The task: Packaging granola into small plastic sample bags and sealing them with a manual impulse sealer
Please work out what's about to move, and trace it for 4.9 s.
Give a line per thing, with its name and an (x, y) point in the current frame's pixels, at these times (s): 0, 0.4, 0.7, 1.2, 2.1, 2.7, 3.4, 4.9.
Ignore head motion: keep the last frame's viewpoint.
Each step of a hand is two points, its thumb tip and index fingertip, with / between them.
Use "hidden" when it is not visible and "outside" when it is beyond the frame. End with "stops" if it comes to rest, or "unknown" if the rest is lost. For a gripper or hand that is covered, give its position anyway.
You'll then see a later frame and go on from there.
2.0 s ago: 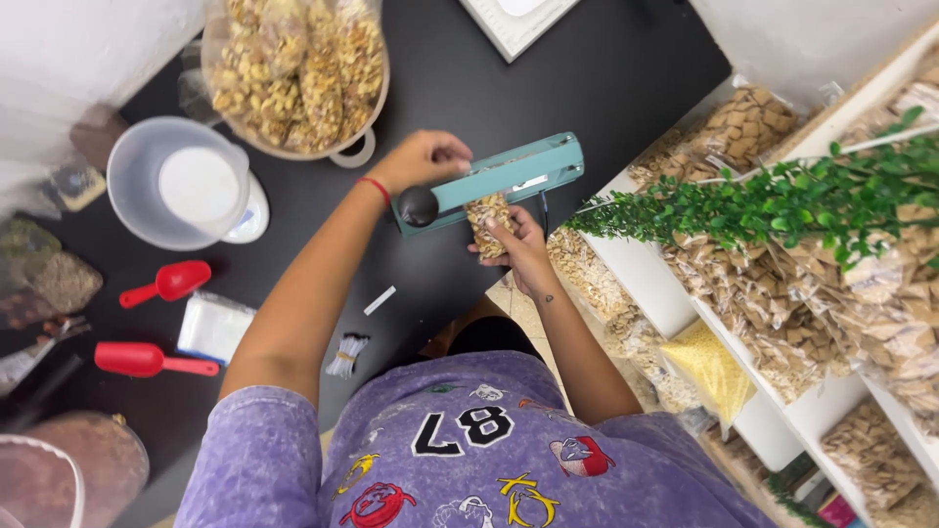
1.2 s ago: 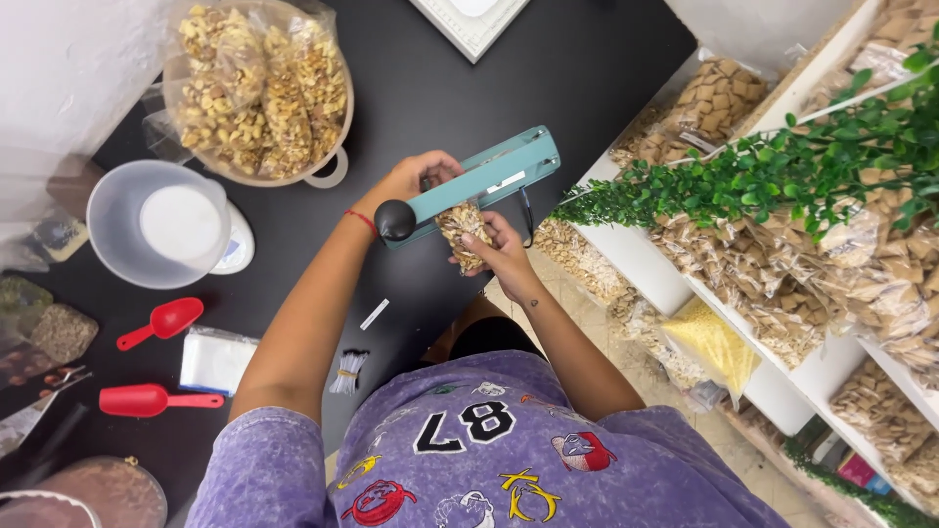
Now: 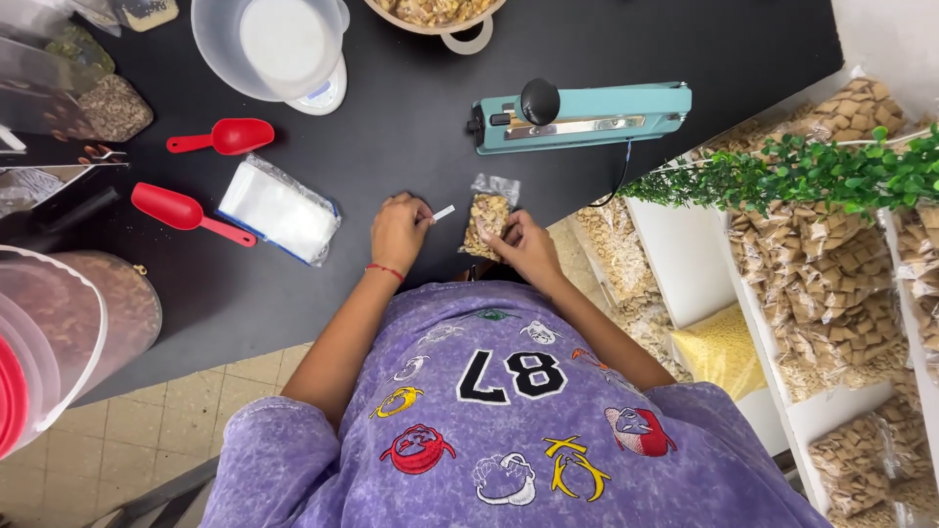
small clear bag of granola: (489, 217) (480, 241) (480, 241) (480, 241) (491, 224) stops
white paper label strip: (440, 214) (441, 214) (439, 214) (440, 213) (533, 189) (523, 173) (507, 181) (495, 193)
left hand: (429, 223)/(427, 219) (431, 223)/(427, 220) (432, 222)/(426, 221) (432, 223)/(425, 220) (488, 192)/(494, 179) (485, 188)/(492, 185) (490, 190)/(481, 197) (483, 196)/(483, 195)
right hand: (486, 237)/(506, 227) (464, 209)/(466, 196) (455, 209)/(454, 190) (450, 220)/(449, 202) (548, 190)/(548, 182) (542, 170)/(535, 166) (519, 179)/(515, 177) (502, 198)/(499, 194)

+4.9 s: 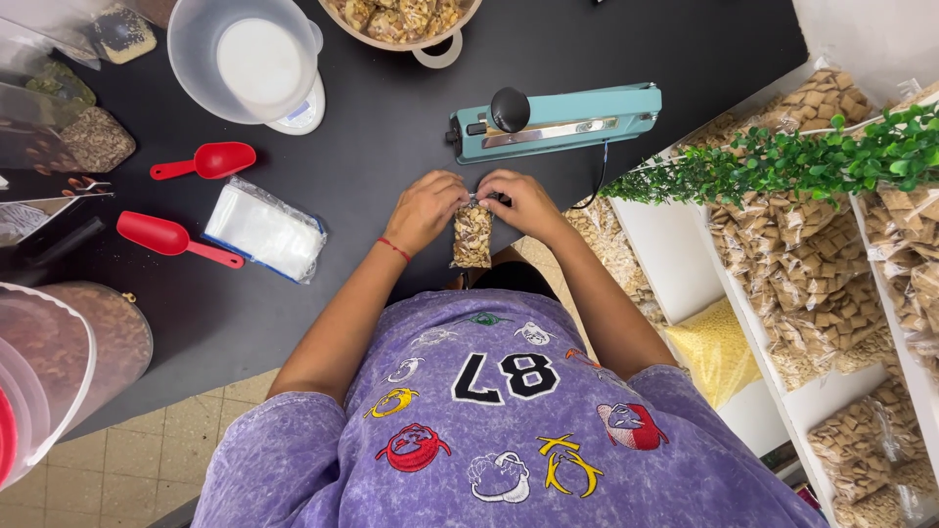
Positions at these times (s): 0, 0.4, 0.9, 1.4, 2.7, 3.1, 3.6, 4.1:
small clear bag of granola: (472, 233) (467, 226) (464, 235) (466, 239) (539, 171) (548, 170) (554, 169) (555, 171)
white paper label strip: (474, 198) (468, 204) (465, 217) (471, 224) hidden hidden hidden hidden
left hand: (464, 202)/(464, 201) (458, 206)/(460, 203) (453, 218)/(452, 216) (463, 223)/(470, 220) (528, 118)/(540, 87) (568, 43)/(557, 69) (547, 86)/(519, 97) (535, 86)/(509, 103)
right hand: (483, 203)/(479, 200) (477, 205)/(471, 199) (479, 221)/(469, 217) (479, 226)/(477, 213) (537, 180)/(542, 165) (549, 177)/(547, 165) (557, 174)/(559, 162) (558, 173)/(561, 162)

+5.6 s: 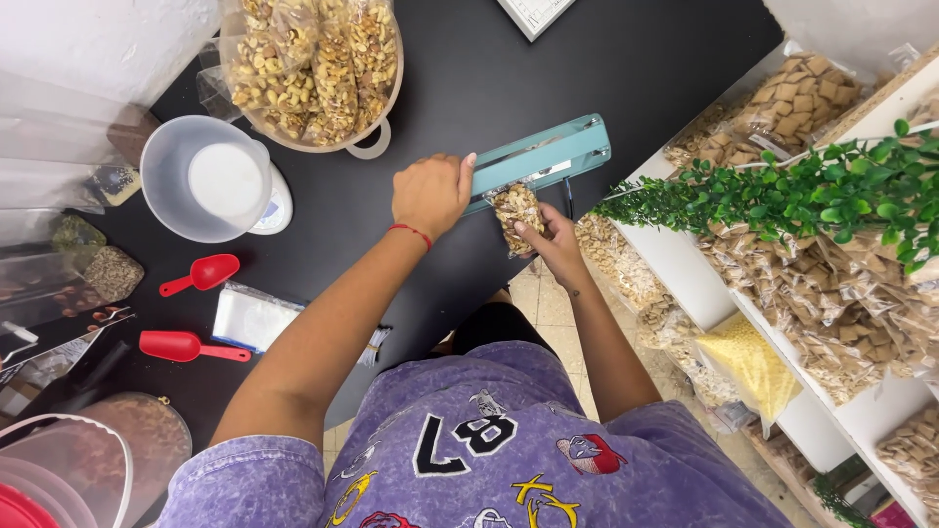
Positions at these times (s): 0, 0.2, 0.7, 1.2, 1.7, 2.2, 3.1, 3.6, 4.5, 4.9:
small clear bag of granola: (518, 216) (517, 217) (517, 219) (518, 215) (518, 218) (518, 219) (497, 256) (476, 292) (461, 248) (481, 80)
white paper label strip: hidden hidden hidden hidden hidden hidden (488, 233) (465, 264) (445, 209) (456, 44)
left hand: (470, 163)/(454, 182) (470, 164)/(453, 182) (468, 151)/(461, 163) (459, 110)/(491, 141) (487, 191)/(489, 161) (519, 172)/(522, 152) (461, 252)/(458, 232) (443, 282)/(435, 270) (363, 271)/(374, 258) (412, 223)/(403, 204)
right hand: (517, 225)/(521, 207) (517, 224)/(521, 208) (514, 222)/(519, 214) (516, 223)/(521, 204) (512, 227)/(519, 216) (512, 229)/(527, 224) (503, 281)/(513, 260) (479, 315)/(481, 281) (461, 268)/(463, 233) (479, 94)/(498, 85)

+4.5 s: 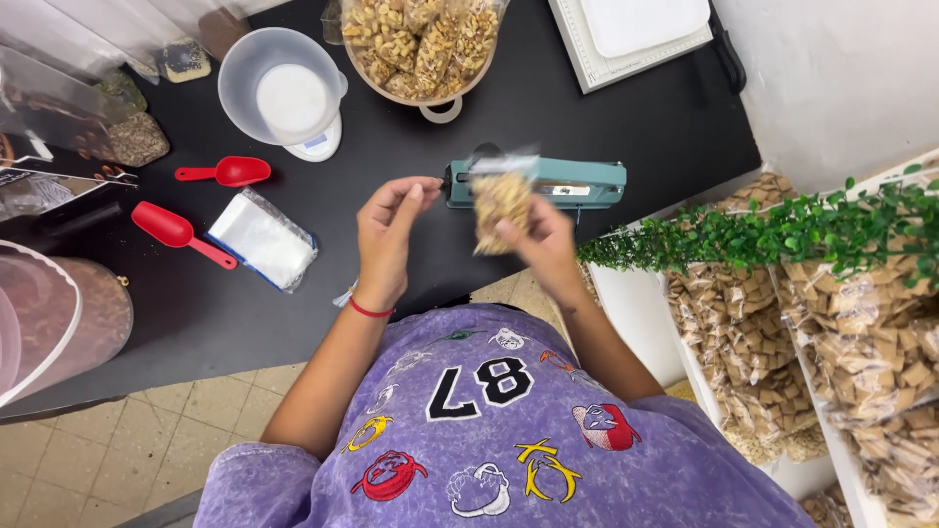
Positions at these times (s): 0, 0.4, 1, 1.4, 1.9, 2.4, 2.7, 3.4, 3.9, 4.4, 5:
small clear bag of granola: (502, 202) (554, 92) (532, 115) stops
white paper label strip: (503, 164) (547, 57) (516, 90) stops
small clear bag of granola: hidden hidden hidden hidden hidden hidden hidden hidden outside outside (444, 211)
left hand: (423, 184)/(433, 180) (439, 194)/(436, 177) (447, 186)/(445, 179) (442, 185)/(442, 177) (443, 183)/(444, 177) (444, 182)/(443, 177) (443, 182)/(443, 178) (441, 184)/(441, 178) (436, 189)/(437, 178) (414, 102)/(352, 49) (473, 241)/(461, 194)
right hand: (497, 218)/(505, 195) (546, 102)/(560, 103) (547, 97)/(551, 85) (534, 90)/(537, 82) (526, 88)/(528, 81) (523, 87)/(525, 80) (521, 90)/(522, 81) (498, 28)/(508, 6) outside outside (449, 228)/(446, 192)

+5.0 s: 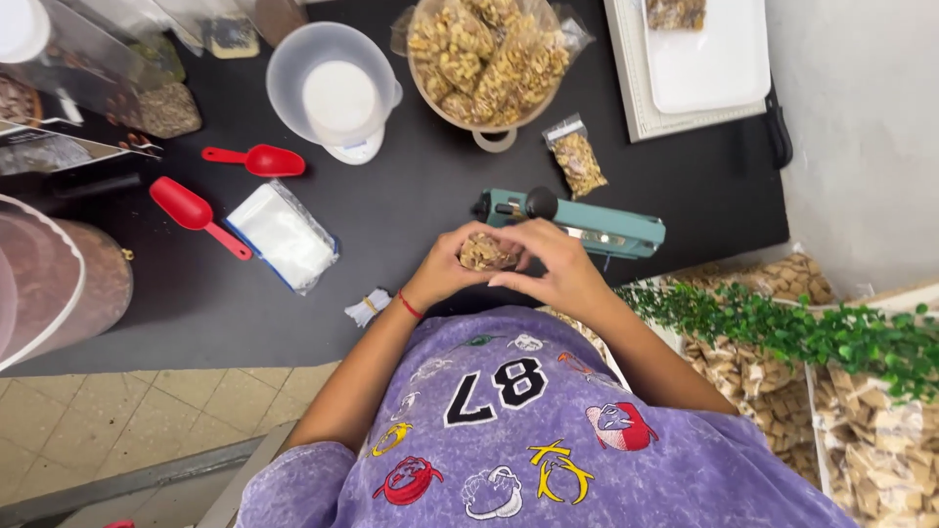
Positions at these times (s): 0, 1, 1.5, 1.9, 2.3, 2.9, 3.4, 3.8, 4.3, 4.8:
small clear bag of granola: (486, 252) (519, 271) (527, 267) (528, 263) (539, 267) (519, 260) (502, 254) (543, 256) (556, 255) (560, 253)
left hand: (506, 282)/(501, 234) (532, 291)/(541, 262) (523, 268)/(524, 263) (518, 261)/(520, 259) (553, 271)/(545, 254) (536, 282)/(533, 268) (513, 217)/(500, 212) (545, 223)/(577, 215) (566, 217)/(577, 211) (577, 215)/(580, 210)
right hand: (492, 274)/(496, 239) (539, 276)/(541, 273) (538, 270)/(537, 267) (542, 265)/(542, 265) (548, 263)/(549, 264) (505, 278)/(513, 252) (493, 263)/(497, 242) (541, 251)/(546, 242) (562, 246)/(566, 239) (567, 243)/(571, 239)

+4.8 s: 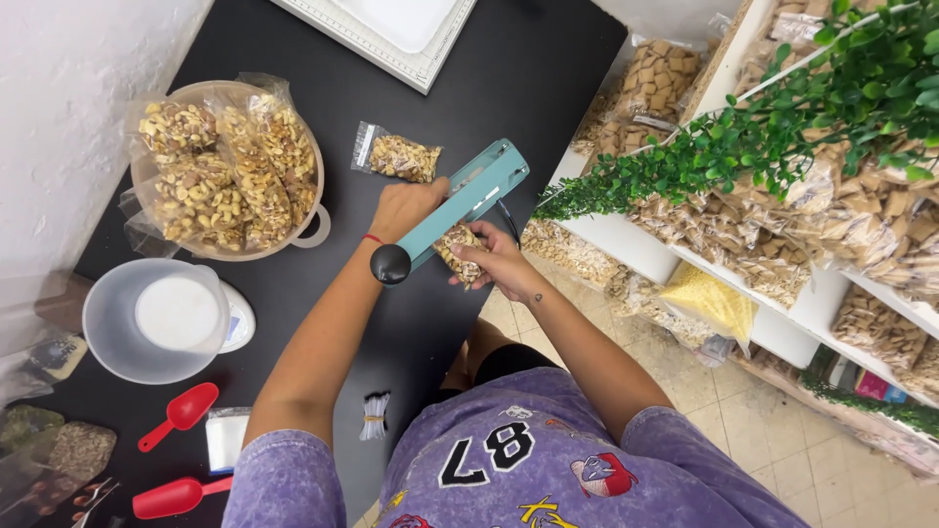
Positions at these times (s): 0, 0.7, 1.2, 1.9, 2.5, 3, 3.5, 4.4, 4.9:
left hand: (444, 207)/(443, 199) (445, 211)/(441, 205) (445, 207)/(437, 206) (451, 218)/(445, 210) (425, 231)/(450, 213) (424, 225)/(449, 209) (416, 237)/(455, 191) (407, 210)/(395, 216) (397, 212)/(397, 230)

